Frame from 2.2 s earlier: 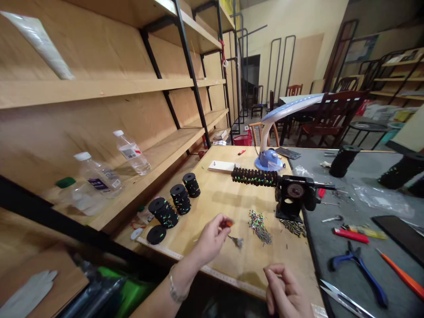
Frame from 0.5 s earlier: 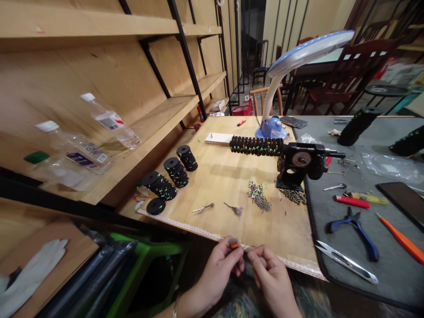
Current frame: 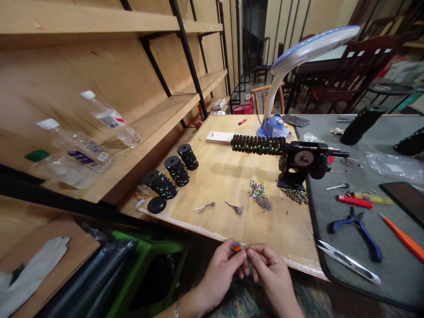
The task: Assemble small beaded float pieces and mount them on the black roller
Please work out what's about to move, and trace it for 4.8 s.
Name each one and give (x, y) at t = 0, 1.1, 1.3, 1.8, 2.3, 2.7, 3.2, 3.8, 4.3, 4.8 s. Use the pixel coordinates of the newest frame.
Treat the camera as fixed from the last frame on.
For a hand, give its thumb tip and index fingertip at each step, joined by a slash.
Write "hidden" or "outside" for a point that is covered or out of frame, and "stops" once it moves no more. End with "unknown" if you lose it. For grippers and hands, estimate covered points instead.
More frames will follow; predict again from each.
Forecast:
orange bead bunch on wire stem: (237, 248) (236, 245) (235, 244) (232, 241) (231, 241) (232, 243) (231, 244) (234, 248) (238, 254) (235, 256)
left hand: (249, 250)/(245, 256) (245, 244)/(243, 250) (244, 243)/(242, 251) (239, 241)/(239, 247) (238, 242)/(239, 247) (238, 245)/(240, 250) (237, 245)/(239, 249) (242, 250)/(243, 257) (246, 254)/(245, 264) (245, 263)/(244, 265)
right hand: (248, 249)/(247, 255) (249, 250)/(248, 257) (250, 249)/(249, 258) (245, 253)/(245, 266) (245, 250)/(242, 265) (247, 248)/(245, 262) (247, 249)/(244, 263) (247, 247)/(246, 251) (257, 241)/(255, 246) (255, 248)/(254, 252)

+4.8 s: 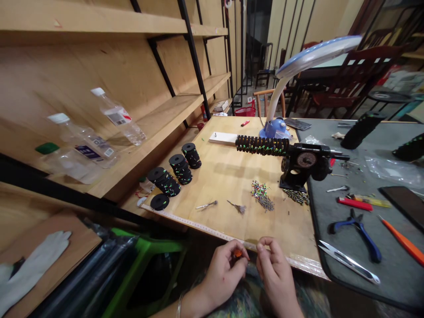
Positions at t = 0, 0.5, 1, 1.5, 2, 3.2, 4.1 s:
orange bead bunch on wire stem: (238, 254) (231, 242) (221, 222) (218, 241) (227, 236) (214, 187) (217, 190)
gray bead bunch with white stem: (214, 202) (214, 202) (214, 202) (214, 202) (214, 202) (214, 202) (239, 238)
left hand: (248, 260)/(247, 262) (243, 249)/(244, 249) (228, 222)/(225, 225) (235, 238)/(233, 243) (247, 235)/(246, 243) (208, 188)/(213, 180) (247, 243)/(240, 241)
right hand: (258, 245)/(257, 250) (250, 250)/(250, 256) (254, 259)/(258, 268) (259, 249)/(259, 261) (253, 253)/(250, 243) (259, 235)/(256, 244) (255, 239)/(251, 247)

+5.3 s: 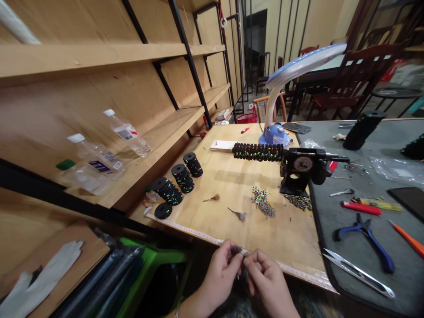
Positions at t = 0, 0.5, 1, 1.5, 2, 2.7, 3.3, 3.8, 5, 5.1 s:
gray bead bunch with white stem: (236, 250) (235, 251) (239, 254) (241, 254) (237, 259) (233, 257) (230, 253) (224, 230) (251, 243) (253, 244)
left hand: (245, 252)/(240, 258) (242, 254)/(240, 260) (244, 259)/(245, 264) (246, 261)/(245, 265) (244, 267)/(241, 269) (245, 262)/(245, 265) (243, 252)/(243, 256) (233, 230)/(230, 233) (264, 246)/(264, 252) (266, 247)/(268, 253)
right hand: (245, 254)/(249, 271) (245, 252)/(248, 268) (246, 252)/(246, 260) (251, 246)/(251, 254) (249, 248)/(250, 258) (249, 249)/(250, 258) (247, 252)/(246, 259) (247, 259)/(253, 272) (272, 253)/(265, 229) (271, 251)/(262, 231)

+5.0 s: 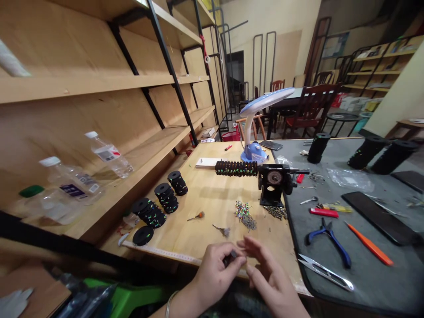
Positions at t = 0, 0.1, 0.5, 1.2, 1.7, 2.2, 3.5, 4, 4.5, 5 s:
gray bead bunch with white stem: (232, 256) (234, 256) (228, 237) (233, 239) (236, 240) (220, 248) (214, 248) stops
left hand: (243, 257)/(244, 263) (245, 258)/(247, 263) (242, 238)/(243, 243) (247, 231)/(251, 233) (249, 244)/(246, 247) (236, 247)/(229, 251) (227, 246)/(224, 249) stops
right hand: (250, 262)/(245, 240) (249, 260)/(243, 242) (271, 250)/(271, 262) (305, 244)/(301, 250) (277, 253)/(273, 264) (238, 252)/(236, 268) (229, 248)/(228, 263) stops

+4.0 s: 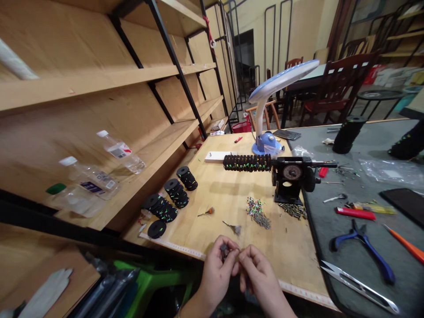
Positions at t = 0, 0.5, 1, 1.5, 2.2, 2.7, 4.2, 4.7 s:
gray bead bunch with white stem: (223, 249) (223, 249) (223, 249) (224, 251) (235, 260) (226, 247) (164, 240) (203, 273)
left hand: (238, 247)/(235, 251) (238, 247)/(235, 250) (238, 247)/(236, 250) (237, 247)/(236, 250) (235, 259)/(242, 255) (239, 248)/(236, 254) (174, 241)/(177, 252) (214, 274)/(215, 286)
right hand: (240, 249)/(240, 264) (240, 249)/(241, 263) (240, 249)/(241, 264) (240, 249)/(240, 263) (239, 248)/(239, 261) (238, 253)/(239, 265) (243, 203)/(234, 199) (216, 296)/(213, 261)

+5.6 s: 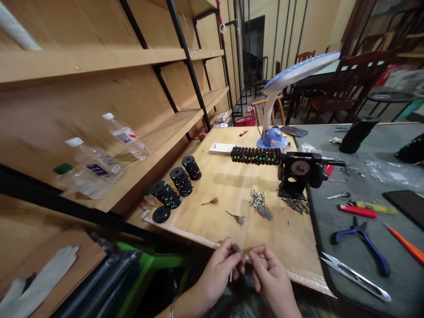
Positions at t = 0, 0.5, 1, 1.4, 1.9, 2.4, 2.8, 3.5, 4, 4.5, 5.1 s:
gray bead bunch with white stem: (235, 248) (233, 247) (234, 247) (234, 248) (234, 249) (234, 248) (234, 250) (237, 253) (235, 252) (233, 255) (229, 232)
left hand: (245, 250)/(240, 258) (243, 249)/(236, 257) (242, 249)/(236, 256) (242, 252)/(236, 258) (240, 252)/(236, 260) (240, 252)/(235, 258) (239, 253)/(235, 261) (242, 256)/(237, 264) (244, 254)/(238, 260) (246, 257)/(243, 261) (236, 234)/(232, 241)
right hand: (251, 250)/(251, 259) (244, 254)/(245, 267) (240, 252)/(243, 268) (241, 251)/(245, 267) (242, 250)/(246, 266) (240, 251)/(244, 268) (243, 249)/(246, 265) (248, 243)/(248, 255) (249, 245)/(251, 257) (247, 248)/(249, 259) (244, 263)/(249, 270)

